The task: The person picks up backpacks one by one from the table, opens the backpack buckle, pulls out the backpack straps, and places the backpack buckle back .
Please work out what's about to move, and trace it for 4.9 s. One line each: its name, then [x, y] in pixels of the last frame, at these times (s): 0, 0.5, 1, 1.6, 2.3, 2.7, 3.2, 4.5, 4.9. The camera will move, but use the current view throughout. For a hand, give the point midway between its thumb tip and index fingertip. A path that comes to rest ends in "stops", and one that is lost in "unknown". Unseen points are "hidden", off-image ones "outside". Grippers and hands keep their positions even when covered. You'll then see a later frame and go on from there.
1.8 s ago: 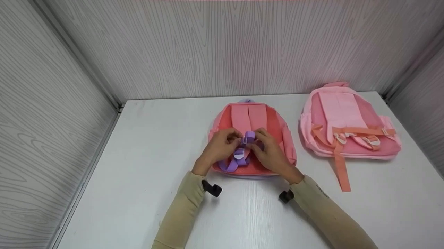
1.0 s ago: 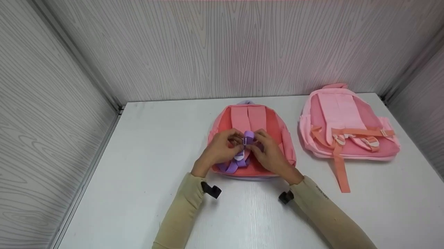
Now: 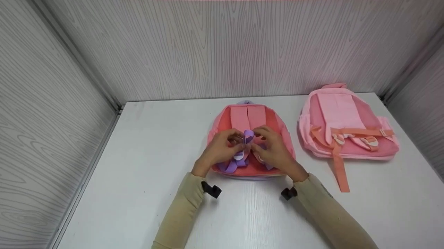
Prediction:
white plastic slider buckle: [245, 140] [245, 140] [246, 141] [246, 140] [245, 141] [245, 141] [244, 140] [249, 142] [256, 140]
purple backpack strap: [249, 136] [250, 135] [252, 135] [253, 136] [252, 134] [255, 137] [259, 136] [264, 140] [265, 140]
left hand: [242, 139] [244, 139] [244, 139] [244, 139] [243, 139] [243, 139] [243, 139] [248, 140] [253, 138]
right hand: [245, 136] [246, 133] [246, 131] [247, 132] [250, 130] [257, 126] [275, 123] [286, 132] [285, 134]

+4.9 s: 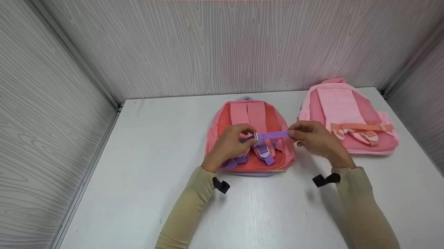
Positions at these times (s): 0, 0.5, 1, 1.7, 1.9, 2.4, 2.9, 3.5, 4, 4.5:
white plastic slider buckle: [256, 136] [262, 137] [265, 137] [272, 136] [273, 137] [277, 137] [281, 138] [288, 139] stops
purple backpack strap: [265, 136] [266, 137] [267, 137] [266, 138] [266, 138] [267, 138] [270, 140] [273, 140] stops
left hand: [253, 135] [259, 135] [263, 135] [268, 135] [270, 134] [274, 135] [278, 136] [283, 136] stops

